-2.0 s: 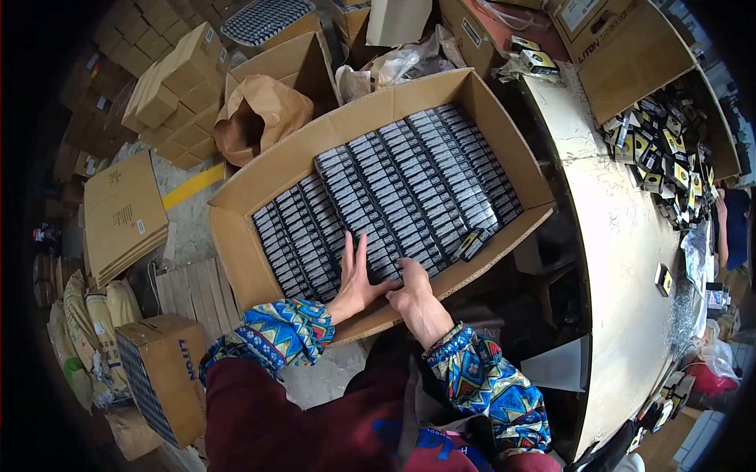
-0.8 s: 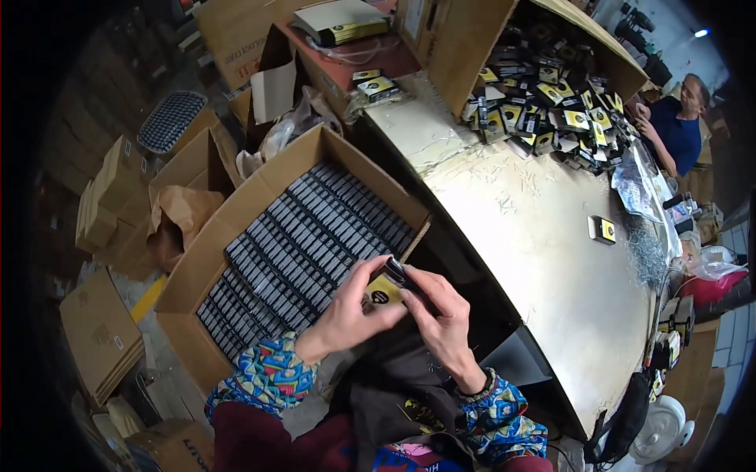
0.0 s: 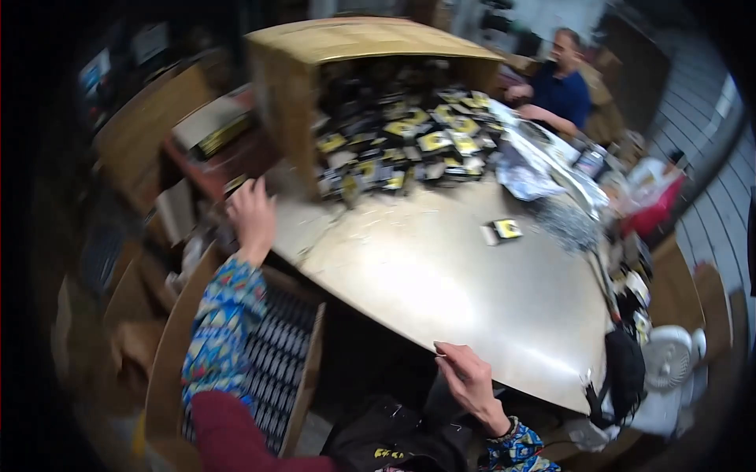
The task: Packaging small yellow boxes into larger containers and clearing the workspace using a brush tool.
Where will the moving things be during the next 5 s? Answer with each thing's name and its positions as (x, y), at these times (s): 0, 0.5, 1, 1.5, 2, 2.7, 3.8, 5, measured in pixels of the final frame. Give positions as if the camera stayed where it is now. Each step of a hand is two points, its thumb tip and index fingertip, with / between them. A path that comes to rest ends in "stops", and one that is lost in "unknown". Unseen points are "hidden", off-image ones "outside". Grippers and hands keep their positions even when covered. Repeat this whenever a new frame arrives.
small yellow and black box: (237, 188) (267, 203) stops
small yellow and black box: (504, 230) (513, 230) (495, 232) (473, 235) (447, 238) stops
crumpled white printed sheet: (526, 171) (526, 171) (531, 174) (521, 231) (508, 234) (487, 238) (498, 190) (499, 128)
metal hook tool with red-tipped handle: (606, 287) (606, 287) (593, 275) (604, 314) (641, 318) (644, 307) (648, 304) (641, 250)
tangled clump of metal hooks: (567, 224) (567, 224) (567, 224) (574, 266) (577, 284) (565, 289) (589, 230) (554, 195)
left hand: (269, 199)/(260, 180) (498, 260)/(500, 230) (524, 208)/(530, 181) (499, 264)/(519, 236) (489, 262)/(508, 253) (467, 252)/(489, 239) (495, 176)/(498, 176) (502, 128)/(498, 114)
right hand: (441, 360)/(440, 344) (553, 304)/(557, 288) (595, 305)/(599, 292) (614, 346)/(617, 326) (666, 322)/(671, 308) (643, 251)/(638, 261) (671, 301)/(661, 296) (669, 218)/(662, 221)

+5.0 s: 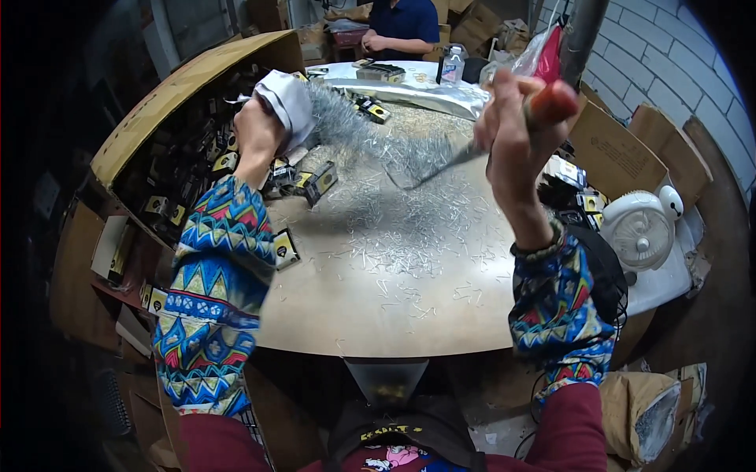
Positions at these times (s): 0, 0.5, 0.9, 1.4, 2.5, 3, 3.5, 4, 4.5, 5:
small yellow and black box: (283, 249) (283, 249) (283, 249) (283, 249) hidden (289, 240) (235, 215) (309, 377) (389, 418) (392, 418)
crumpled white printed sheet: (285, 109) (311, 104) (269, 107) (280, 106) (362, 125) (361, 135) stops
metal hook tool with red-tipped handle: (478, 147) (511, 144) (487, 114) (469, 110) (473, 105) (471, 152) (488, 172) stops
tangled clump of metal hooks: (372, 136) (400, 95) (360, 106) (371, 124) (417, 135) (421, 140) stops
left hand: (295, 103)/(288, 92) (282, 96)/(297, 98) (245, 92)/(258, 86) (279, 121)/(276, 98) (366, 137)/(359, 114) (299, 234)/(272, 221) (235, 230)/(243, 193) (294, 365)/(307, 355) (390, 408)/(387, 401) (390, 410)/(388, 398)
right hand: (516, 77)/(511, 86) (556, 96)/(544, 106) (519, 46)/(505, 51) (525, 36)/(519, 36) (517, 64)/(516, 66) (507, 160)/(495, 165) (388, 253)/(389, 242) (410, 259)/(405, 246) (379, 328)/(383, 298) (391, 305)/(395, 280)

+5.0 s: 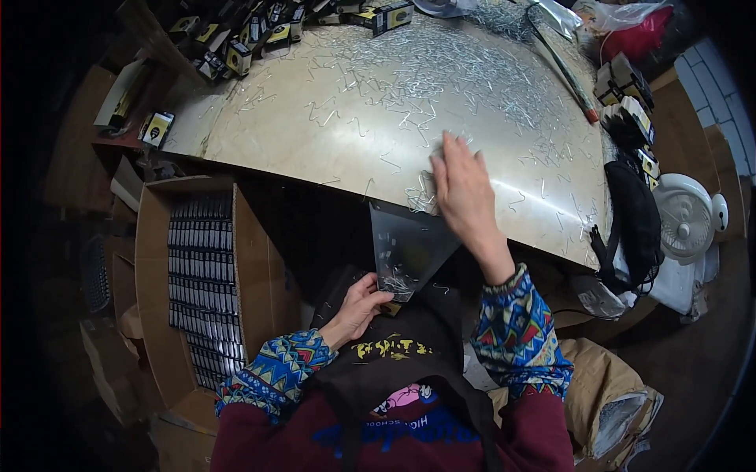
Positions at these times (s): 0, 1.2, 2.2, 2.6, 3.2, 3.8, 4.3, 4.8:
small yellow and black box: (390, 303) (342, 245) (320, 213) (337, 221) (362, 230) (161, 129) stops
small yellow and black box: hidden hidden hidden hidden hidden (244, 62) (302, 121) (312, 214)
left hand: (390, 293)/(391, 278) (367, 272)/(330, 225) (359, 235)/(328, 189) (378, 247)/(356, 210) (375, 234)/(355, 209) (257, 72)/(251, 54) (297, 140)/(293, 114) (305, 184)/(322, 184)
right hand: (434, 160)/(446, 133) (359, 280)/(365, 259) (369, 253)/(369, 245) (384, 238)/(379, 228) (375, 235)/(364, 222) (395, 146)/(393, 119) (478, 150)/(478, 129) (458, 137)/(470, 109)

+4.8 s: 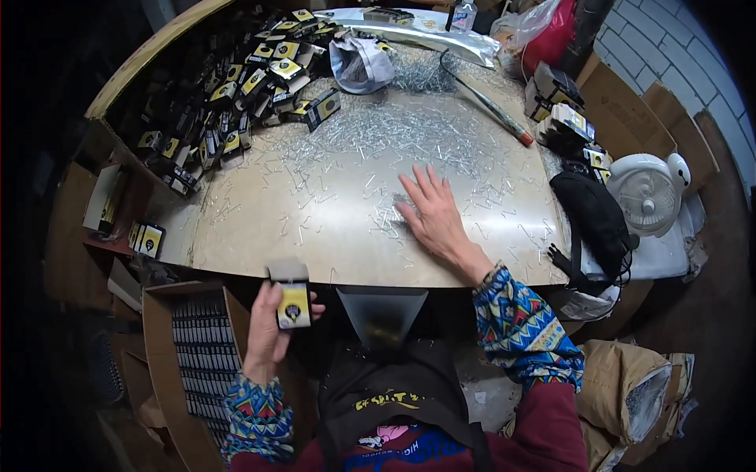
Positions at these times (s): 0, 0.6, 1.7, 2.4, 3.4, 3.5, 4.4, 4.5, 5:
small yellow and black box: (293, 302) (374, 373) (294, 324) (290, 315) (155, 243) stops
small yellow and black box: hidden hidden hidden hidden hidden hidden (204, 158) (202, 161) (292, 304)
left hand: (277, 282)/(293, 277) (370, 356)/(373, 341) (319, 331)/(294, 305) (334, 332)/(308, 306) (195, 208)/(173, 187) (208, 193)/(198, 168) (215, 168)/(198, 152) (211, 173)/(188, 154) (275, 304)/(293, 262)
right hand: (399, 206)/(404, 177) (362, 307)/(354, 280) (337, 355)/(337, 339) (339, 332)/(332, 323) (336, 242)/(326, 223) (309, 214)/(301, 192) (439, 214)/(433, 195) (449, 206)/(448, 188) (419, 202)/(419, 181)

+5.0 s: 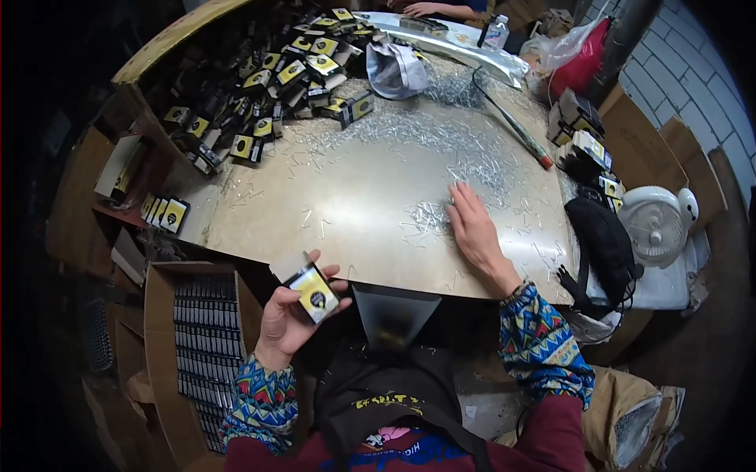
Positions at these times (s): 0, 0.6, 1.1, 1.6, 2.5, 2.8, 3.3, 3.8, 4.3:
small yellow and black box: (313, 293) (363, 364) (386, 370) (384, 359) (373, 337) (378, 335) (383, 318) stops
left hand: (298, 291)/(320, 253) (363, 348)/(369, 341) (379, 360)/(386, 347) (396, 374)/(375, 346) (392, 347)/(367, 302) (393, 344)/(370, 298) (394, 333)/(369, 286) (399, 329)/(368, 288) (391, 328)/(364, 276)
right hand: (446, 212)/(448, 193) (396, 234)/(400, 212) (411, 310)/(394, 287) (397, 356)/(385, 338) (390, 343)/(386, 330) (391, 329)/(388, 315) (408, 305)/(408, 291) (396, 323)/(390, 299) (405, 304)/(407, 296)

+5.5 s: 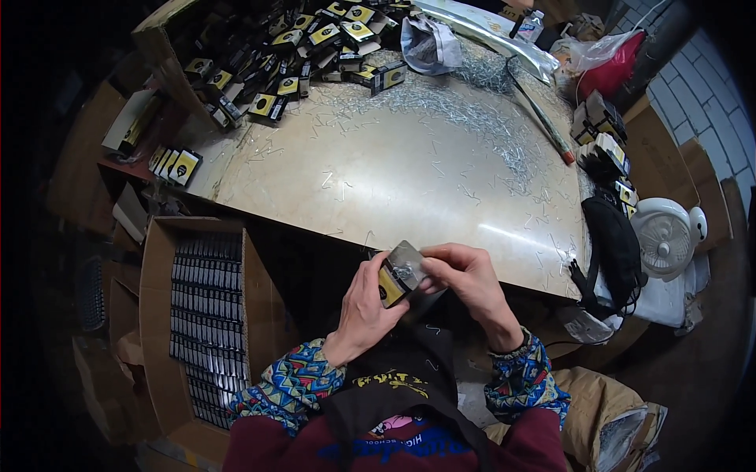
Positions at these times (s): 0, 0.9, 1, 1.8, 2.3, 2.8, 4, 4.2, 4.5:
small yellow and black box: (396, 280) (387, 279) (389, 281) (387, 280) (382, 271) (389, 281) (204, 154) (197, 163) (197, 163)
left hand: (405, 298)/(385, 249) (400, 293)/(375, 253) (400, 294)/(381, 251) (402, 292)/(380, 260) (401, 283)/(369, 238) (397, 285)/(378, 258) (198, 163)/(193, 150) (245, 131)/(252, 103) (264, 131)/(272, 105)
right hand: (429, 262)/(421, 257) (403, 285)/(405, 257) (398, 293)/(398, 265) (407, 280)/(407, 257) (390, 285)/(390, 261) (397, 279)/(397, 264) (515, 166)/(523, 150) (477, 157)/(479, 141) (477, 167)/(478, 150)

